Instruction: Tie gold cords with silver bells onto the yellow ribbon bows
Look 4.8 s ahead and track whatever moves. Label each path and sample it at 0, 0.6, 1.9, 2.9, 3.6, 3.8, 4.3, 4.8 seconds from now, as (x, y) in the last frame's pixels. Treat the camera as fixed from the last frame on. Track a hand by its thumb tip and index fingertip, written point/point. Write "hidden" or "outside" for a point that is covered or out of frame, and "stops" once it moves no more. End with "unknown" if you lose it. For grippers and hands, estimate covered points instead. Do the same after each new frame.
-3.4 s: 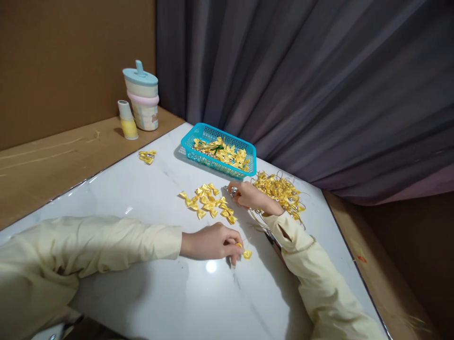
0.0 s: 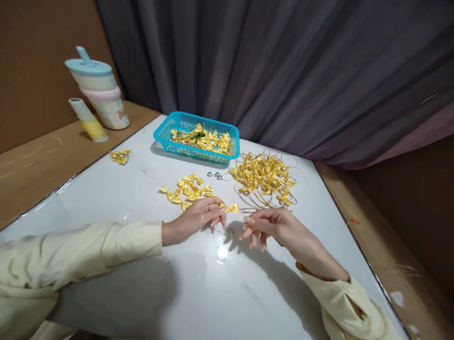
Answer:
left hand: (229, 208)/(226, 212) (230, 213)/(228, 215) (231, 215)/(227, 216) stops
right hand: (245, 219)/(246, 233) (243, 219)/(244, 231) (242, 221)/(249, 211) (242, 215)/(250, 213) (243, 218)/(248, 216) (242, 220)/(245, 222) (241, 223)/(238, 226) (237, 225)/(234, 229)

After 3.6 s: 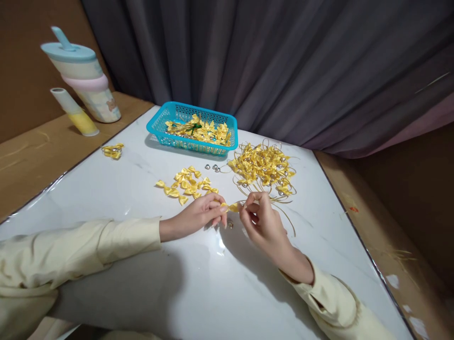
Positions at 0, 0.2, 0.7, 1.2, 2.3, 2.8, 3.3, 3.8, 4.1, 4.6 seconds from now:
yellow ribbon bow: (231, 207) (229, 206) (227, 206) (228, 207) (232, 196) (240, 206) (240, 211) (250, 213) (249, 207) (246, 213)
small silver bell: (231, 224) (230, 224) (230, 225) hidden hidden hidden (223, 231) (234, 234) hidden hidden
left hand: (230, 207)/(226, 208) (230, 207)/(227, 208) (229, 207)/(226, 207) (231, 209)/(228, 209) (228, 197)/(228, 197) (236, 205)/(238, 209) (238, 211)/(237, 216) (243, 211)/(243, 216) (245, 205)/(244, 212) (243, 212)/(240, 219)
right hand: (242, 210)/(247, 208) (241, 212)/(244, 214) (240, 215)/(237, 218) (236, 217)/(233, 221) (238, 199)/(236, 189) (245, 208)/(231, 210) (248, 209)/(241, 224) (257, 184)/(251, 188) (264, 182)/(254, 179) (272, 171)/(259, 178)

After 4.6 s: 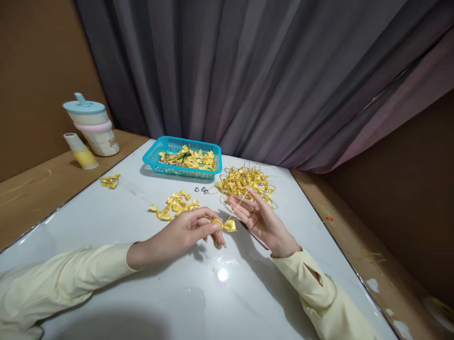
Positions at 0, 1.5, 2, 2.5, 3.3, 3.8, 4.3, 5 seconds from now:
yellow ribbon bow: (226, 225) (225, 222) (226, 224) (226, 223) (223, 219) (221, 217) (223, 215) (220, 211)
small silver bell: hidden hidden (219, 240) (226, 230) (223, 225) hidden hidden (217, 218)
left hand: (223, 223)/(222, 231) (222, 221)/(222, 225) (222, 223)/(219, 227) (222, 224)/(221, 228) (222, 219)/(219, 225) (220, 218)/(219, 225) (219, 218)/(220, 228) (215, 210)/(217, 218)
right hand: (248, 189)/(238, 196) (225, 223)/(223, 237) (233, 211)/(232, 222) (235, 205)/(236, 217) (254, 196)/(250, 191) (223, 224)/(225, 234) (223, 219)/(222, 233) (226, 218)/(230, 210)

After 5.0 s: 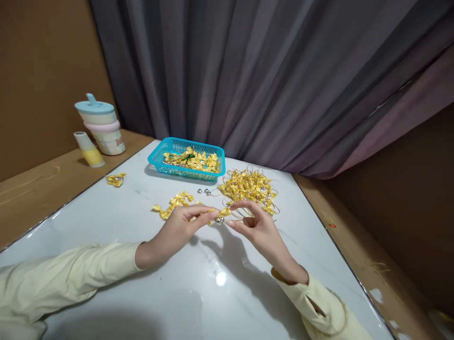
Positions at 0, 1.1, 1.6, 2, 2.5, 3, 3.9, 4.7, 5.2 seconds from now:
yellow ribbon bow: (222, 213) (226, 239) (224, 232) (219, 239) (221, 239) (216, 240) (221, 238) (218, 242) (217, 250)
small silver bell: (219, 220) (222, 247) (218, 236) (214, 236) hidden hidden hidden (211, 243) (210, 249)
left hand: (218, 213)/(219, 220) (225, 232)/(220, 239) (221, 225)/(220, 229) (221, 248)/(220, 246) (180, 270)/(166, 280) unknown
right hand: (227, 220)/(232, 212) (228, 235)/(225, 244) (221, 245)/(232, 251) (225, 237)/(224, 244) (227, 233)/(227, 243) (222, 234)/(222, 246) (221, 230)/(225, 239) (232, 240)/(225, 244) (236, 255)/(226, 255)

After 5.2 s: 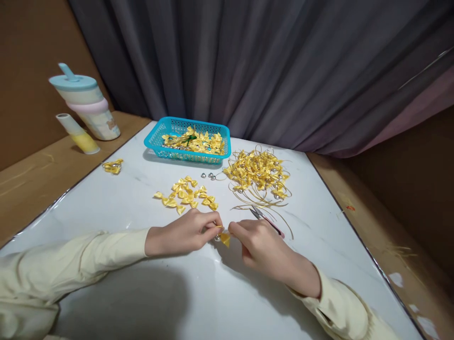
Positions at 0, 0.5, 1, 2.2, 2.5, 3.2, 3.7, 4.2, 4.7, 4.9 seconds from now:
yellow ribbon bow: (224, 238) (220, 248) (208, 245) (204, 243) stops
small silver bell: (217, 238) (214, 248) (203, 248) (208, 250) stops
gold cord: hidden hidden hidden (241, 201) (217, 236) (207, 243) (208, 238) (201, 239) (208, 229) (204, 235)
needle with thin thread: hidden (221, 229) (210, 203) (202, 223) stops
left hand: (220, 228)/(217, 236) (216, 239)/(219, 238) (197, 246)/(213, 240) (196, 242)/(200, 246) (199, 228)/(212, 223) (189, 254)/(199, 250) (198, 254)/(205, 243) (192, 220)/(202, 214) (184, 228)/(198, 221) (191, 222)/(191, 232)
right hand: (245, 243)/(235, 244) (223, 215)/(225, 220) (215, 181)/(215, 180) (243, 198)/(238, 198) (230, 238)/(226, 233) (216, 239)/(210, 235) (217, 239)/(211, 233) (229, 227)/(228, 223) (230, 227)/(225, 224) (225, 231)/(219, 232)

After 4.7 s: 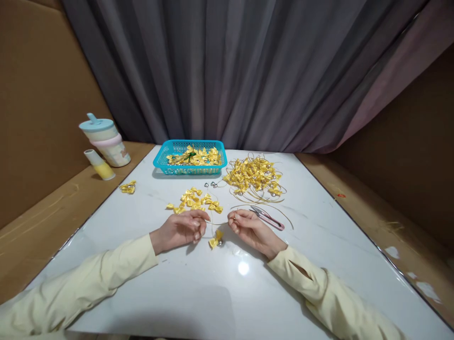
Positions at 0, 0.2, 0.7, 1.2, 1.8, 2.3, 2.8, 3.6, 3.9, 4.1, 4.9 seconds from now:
yellow ribbon bow: (216, 240) (216, 240) (216, 245) (213, 251) (213, 243) stops
gold cord: (217, 224) (214, 229) (210, 262) (206, 265) (209, 254) stops
left hand: (197, 226)/(207, 220) (203, 220)/(204, 230) (215, 242)/(203, 262) (213, 250)/(205, 263) (214, 241)/(209, 258) (212, 244)/(209, 251) (212, 240)/(208, 250) stops
right hand: (234, 218)/(230, 218) (231, 223)/(226, 225) (223, 247)/(220, 250) (221, 247)/(215, 251) (218, 245)/(215, 248) stops

